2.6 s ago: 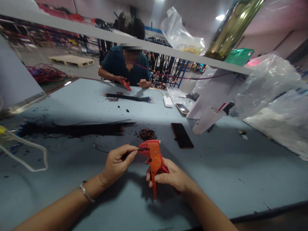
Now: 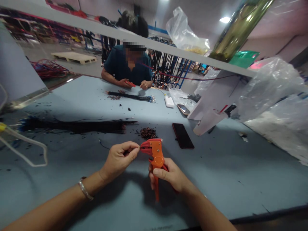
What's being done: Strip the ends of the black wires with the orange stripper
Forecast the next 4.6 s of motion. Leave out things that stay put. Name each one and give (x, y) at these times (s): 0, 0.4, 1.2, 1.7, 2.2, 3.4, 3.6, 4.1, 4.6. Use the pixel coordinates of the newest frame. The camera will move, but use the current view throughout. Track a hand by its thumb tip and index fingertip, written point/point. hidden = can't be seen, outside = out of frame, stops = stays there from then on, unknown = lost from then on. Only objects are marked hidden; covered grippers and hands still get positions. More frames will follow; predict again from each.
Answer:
orange wire stripper: (157, 159) (158, 159) (158, 159) (155, 155) (157, 150) (164, 150) (164, 148) (153, 154) (154, 151)
thin black wire: (121, 151) (122, 151) (122, 150) (122, 147) (124, 144) (128, 147) (130, 150) (130, 154) (129, 153)
left hand: (139, 149)/(140, 153) (140, 149)/(141, 152) (139, 148)/(141, 152) (140, 142)/(141, 146) (143, 139)/(145, 142) (147, 141)/(145, 145) (150, 143)/(149, 147) (154, 150)/(152, 149) (155, 151)/(153, 151)
right hand: (154, 172)/(151, 172) (155, 172)/(152, 174) (152, 172)/(154, 177) (148, 161)/(152, 165) (149, 154)/(153, 159) (159, 160)/(158, 156) (161, 160)/(158, 157) (160, 162)/(156, 148) (159, 157)/(156, 148)

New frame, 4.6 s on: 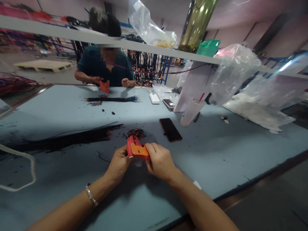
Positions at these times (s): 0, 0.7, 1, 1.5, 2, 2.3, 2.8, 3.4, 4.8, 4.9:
orange wire stripper: (142, 152) (139, 145) (139, 145) (154, 141) (148, 150) (152, 146) (152, 145) (147, 152) stops
thin black wire: (115, 160) (112, 157) (112, 158) (104, 157) (101, 157) (105, 155) (110, 151) (108, 150) (113, 151) (113, 151)
left hand: (142, 152)/(140, 152) (138, 145)/(137, 145) (138, 143)/(138, 143) (127, 140)/(128, 143) (122, 139)/(123, 140) (127, 143)/(129, 144) (130, 144)/(133, 143) (124, 140)/(128, 140) (128, 144)/(131, 145) (128, 145)/(131, 145)
right hand: (148, 157)/(144, 149) (144, 149)/(144, 146) (143, 148)/(144, 145) (150, 146)/(147, 144) (147, 154)/(141, 152) (151, 149)/(146, 147) (150, 152)/(146, 145) (148, 169)/(140, 161) (146, 169)/(143, 165) (146, 170)/(144, 165)

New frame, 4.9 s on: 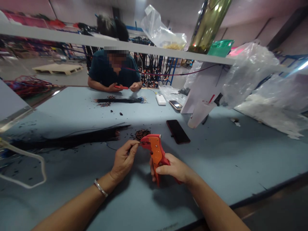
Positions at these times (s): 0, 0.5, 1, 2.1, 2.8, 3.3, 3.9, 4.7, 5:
right hand: (155, 171)/(152, 166) (155, 174)/(152, 169) (154, 173)/(155, 171) (153, 170)/(155, 172) (154, 170)/(156, 171) (154, 171)/(154, 172) (151, 168)/(155, 175) (149, 167)/(154, 174) (147, 168)/(153, 175)

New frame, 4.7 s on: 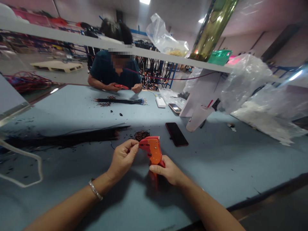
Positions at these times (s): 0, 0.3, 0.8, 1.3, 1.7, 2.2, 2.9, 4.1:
orange wire stripper: (155, 156) (155, 156) (154, 156) (153, 155) (153, 154) (155, 152) (155, 152) (147, 155)
thin black wire: (123, 150) (123, 149) (123, 149) (123, 148) (122, 147) (120, 149) (120, 150) (124, 157)
left hand: (139, 145)/(140, 148) (138, 144)/(140, 148) (139, 144)/(140, 148) (138, 143)/(139, 145) (136, 143)/(138, 146) (136, 144)/(136, 148) (136, 146)/(135, 151) (147, 155)/(147, 156)
right hand: (149, 168)/(153, 175) (147, 169)/(152, 176) (146, 168)/(151, 176) (143, 166)/(150, 173) (147, 163)/(149, 166) (151, 163)/(149, 160) (151, 164)/(149, 159) (153, 160)/(152, 153)

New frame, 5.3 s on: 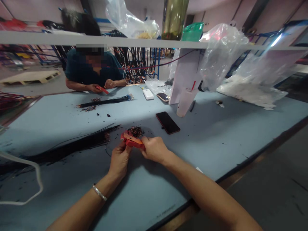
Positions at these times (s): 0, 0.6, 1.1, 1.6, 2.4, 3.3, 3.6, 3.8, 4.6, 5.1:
orange wire stripper: (136, 142) (153, 136) (141, 155) (150, 139) (141, 156) (136, 166) (137, 166) (141, 160) (163, 140) (144, 139)
thin black wire: (114, 153) (98, 151) (96, 151) (97, 152) (92, 162) (98, 165) (99, 169) (93, 170) (102, 165) (99, 151)
left hand: (133, 142)/(134, 147) (113, 137)/(115, 139) (111, 137)/(113, 139) (112, 136)/(115, 137) (109, 151)/(111, 149) (114, 154)/(115, 156) (114, 155)/(117, 159) (111, 156)/(115, 160) (115, 155)/(121, 154) (117, 140)/(120, 141)
right hand: (141, 147)/(143, 143) (151, 147)/(150, 145) (146, 160)/(146, 150) (153, 147)/(153, 137) (148, 162)/(147, 150) (148, 173)/(140, 155) (149, 174)/(143, 155) (151, 166)/(147, 152) (157, 154)/(152, 143) (143, 151)/(139, 146)

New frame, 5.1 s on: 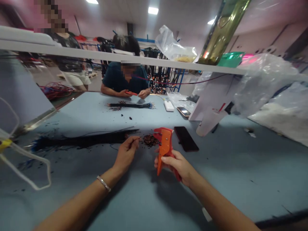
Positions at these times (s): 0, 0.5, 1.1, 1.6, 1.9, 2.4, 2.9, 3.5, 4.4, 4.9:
orange wire stripper: (165, 148) (163, 155) (162, 158) (162, 159) stops
thin black wire: (123, 147) (128, 148) (132, 150) (134, 151) (136, 152) stops
left hand: (139, 142)/(141, 143) (143, 144)/(144, 145) (145, 148)/(147, 149) (144, 148)/(147, 150) stops
right hand: (163, 159)/(159, 153) (163, 165)/(157, 163) (161, 170)/(156, 167) (160, 173)/(157, 170) (160, 174)/(159, 175) (159, 173)/(161, 178) (163, 175)/(159, 177) (162, 175)/(160, 178) (160, 173)/(162, 179) (158, 171)/(162, 180)

